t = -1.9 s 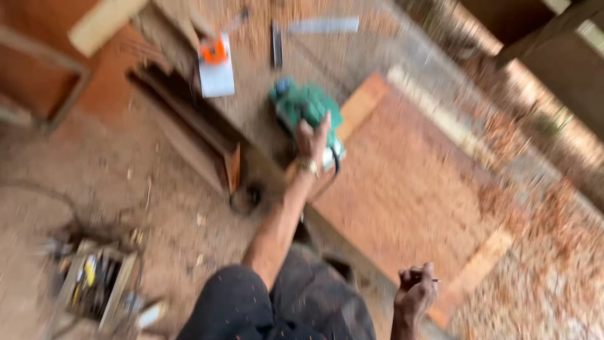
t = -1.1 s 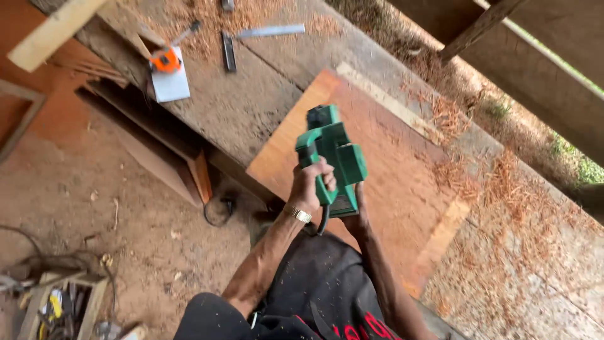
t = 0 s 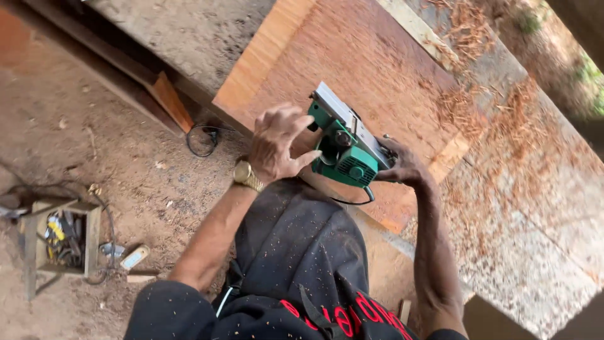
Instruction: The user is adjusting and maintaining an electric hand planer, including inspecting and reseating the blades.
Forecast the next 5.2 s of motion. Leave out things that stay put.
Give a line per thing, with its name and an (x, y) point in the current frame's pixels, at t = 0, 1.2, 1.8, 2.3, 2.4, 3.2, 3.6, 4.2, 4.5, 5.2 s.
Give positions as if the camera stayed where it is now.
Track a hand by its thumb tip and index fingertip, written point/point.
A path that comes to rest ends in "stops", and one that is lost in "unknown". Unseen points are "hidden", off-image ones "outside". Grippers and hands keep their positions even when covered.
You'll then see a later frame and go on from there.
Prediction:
green electric hand planer: (347, 144) (344, 134) (343, 135) (343, 134) (342, 135) (338, 135) (329, 135) (349, 134) stops
metal T-handle socket wrench: hidden (360, 102) (355, 98) (352, 99) (351, 100) (352, 102) (355, 108) (415, 134) (434, 136) (443, 155)
left hand: (318, 145)/(303, 111) (321, 138)/(337, 113) (321, 136)/(338, 113) (322, 135)/(337, 114) (322, 135)/(337, 113) (319, 137)/(333, 116) (304, 213)/(345, 214) (267, 215)/(281, 190) (197, 203)/(181, 190) (254, 201)/(255, 164)
right hand: (373, 177)/(373, 143) (355, 100)/(359, 110) (346, 100)/(355, 103) (342, 103)/(353, 104) (341, 104)/(353, 106) (339, 106)/(349, 110) (342, 110)/(350, 114) (409, 123)/(412, 135) (439, 134)/(432, 143) (449, 145)/(441, 153)

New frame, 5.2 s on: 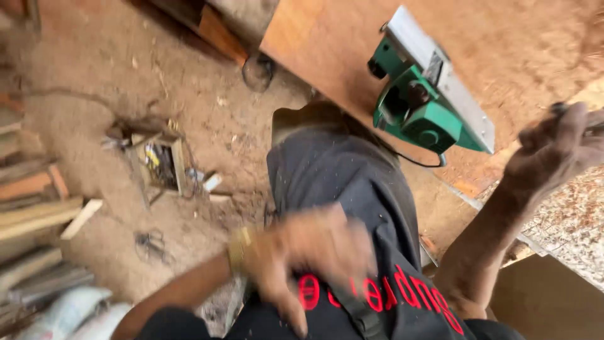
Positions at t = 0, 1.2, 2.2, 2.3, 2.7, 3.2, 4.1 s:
metal T-handle socket wrench: (571, 117) (520, 145) (454, 25) (447, 30) (441, 29) (451, 38) (472, 56)
left hand: (302, 180)/(302, 137) (252, 131)/(215, 109) (410, 88)/(425, 60) (409, 86)/(424, 59) (408, 83)/(421, 56) (474, 36)/outside (434, 103)/(446, 64)
right hand: (587, 104)/(567, 114) (520, 135)/(525, 148) (437, 34)/(450, 39) (432, 37)/(446, 40) (431, 41)/(438, 50) (424, 41)/(435, 44) (462, 50)/(470, 56)

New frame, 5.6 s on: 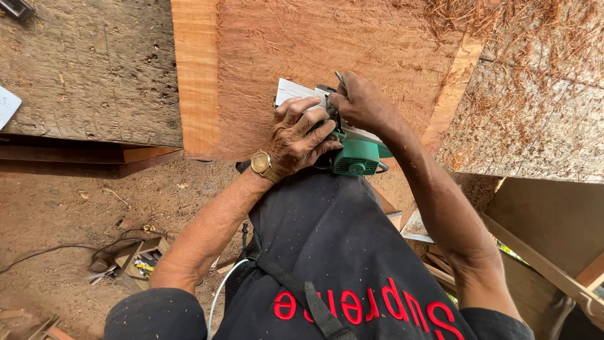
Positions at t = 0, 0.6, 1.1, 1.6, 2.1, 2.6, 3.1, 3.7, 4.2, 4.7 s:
green electric hand planer: (345, 142) (349, 146) (361, 150) (357, 146) (349, 145) (343, 142) (342, 146) (344, 149) (339, 162) (355, 139)
metal T-handle socket wrench: (341, 82) (342, 94) (344, 103) (364, 98) (351, 94) (349, 95) (342, 89) (339, 110) (336, 129) (367, 128)
left hand: (341, 146)/(333, 125) (372, 101)/(340, 69) (365, 126)/(331, 105) (332, 153)/(343, 114) (329, 152)/(336, 117) (325, 149)/(334, 116) (327, 148)/(328, 118) (363, 108)/(337, 88) (333, 124)/(305, 97) (367, 183)/(332, 157)
right hand: (333, 96)/(344, 98) (329, 96)/(340, 87) (334, 106)/(346, 100) (353, 109)/(362, 114) (345, 108)/(354, 110) (341, 109)/(352, 112) (342, 105)/(350, 103) (329, 107)/(345, 94) (334, 132)/(333, 116) (368, 124)/(356, 127)

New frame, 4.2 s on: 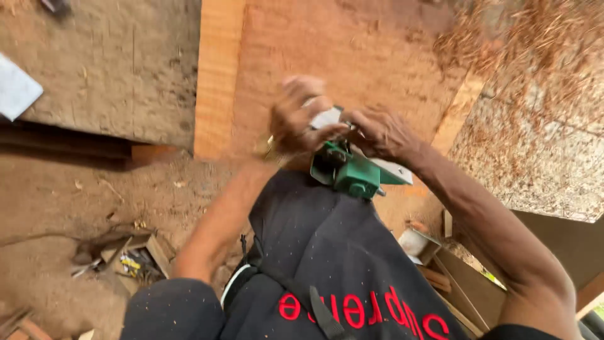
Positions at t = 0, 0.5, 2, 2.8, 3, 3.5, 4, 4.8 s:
green electric hand planer: (349, 159) (367, 139) (365, 140) (364, 141) (363, 140) (338, 127) (335, 108) (333, 128)
metal T-handle socket wrench: (349, 127) (381, 130) (384, 133) (389, 130) (391, 131) (408, 159) stops
left hand: (350, 120)/(325, 90) (375, 182)/(341, 154) (372, 127)/(340, 98) (370, 126)/(338, 97) (371, 126)/(338, 97) (371, 118)/(366, 119) (372, 110)/(378, 94) (373, 119)/(367, 119)
right hand: (346, 130)/(347, 113) (381, 126)/(369, 127) (387, 116)/(381, 116) (387, 116)/(385, 115) (389, 114)/(386, 116) (383, 130)/(407, 112) (367, 113)/(370, 112) (379, 128)/(380, 120)

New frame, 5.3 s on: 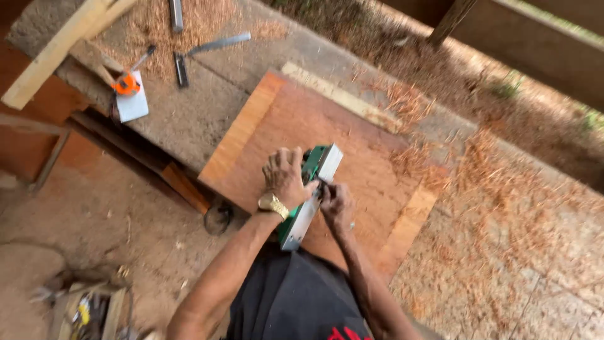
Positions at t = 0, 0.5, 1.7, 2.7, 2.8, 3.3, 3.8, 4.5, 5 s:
green electric hand planer: (308, 194) (310, 184) stops
left hand: (314, 183)/(303, 152) (316, 180)/(289, 145) (317, 179)/(289, 145) (316, 179)/(289, 146) (317, 177)/(290, 144) (314, 176)/(292, 143) stops
right hand: (326, 187)/(330, 189) (323, 181)/(328, 184) (326, 180)/(329, 179) (324, 178)/(327, 183) (324, 178)/(326, 184) (320, 177)/(324, 181) stops

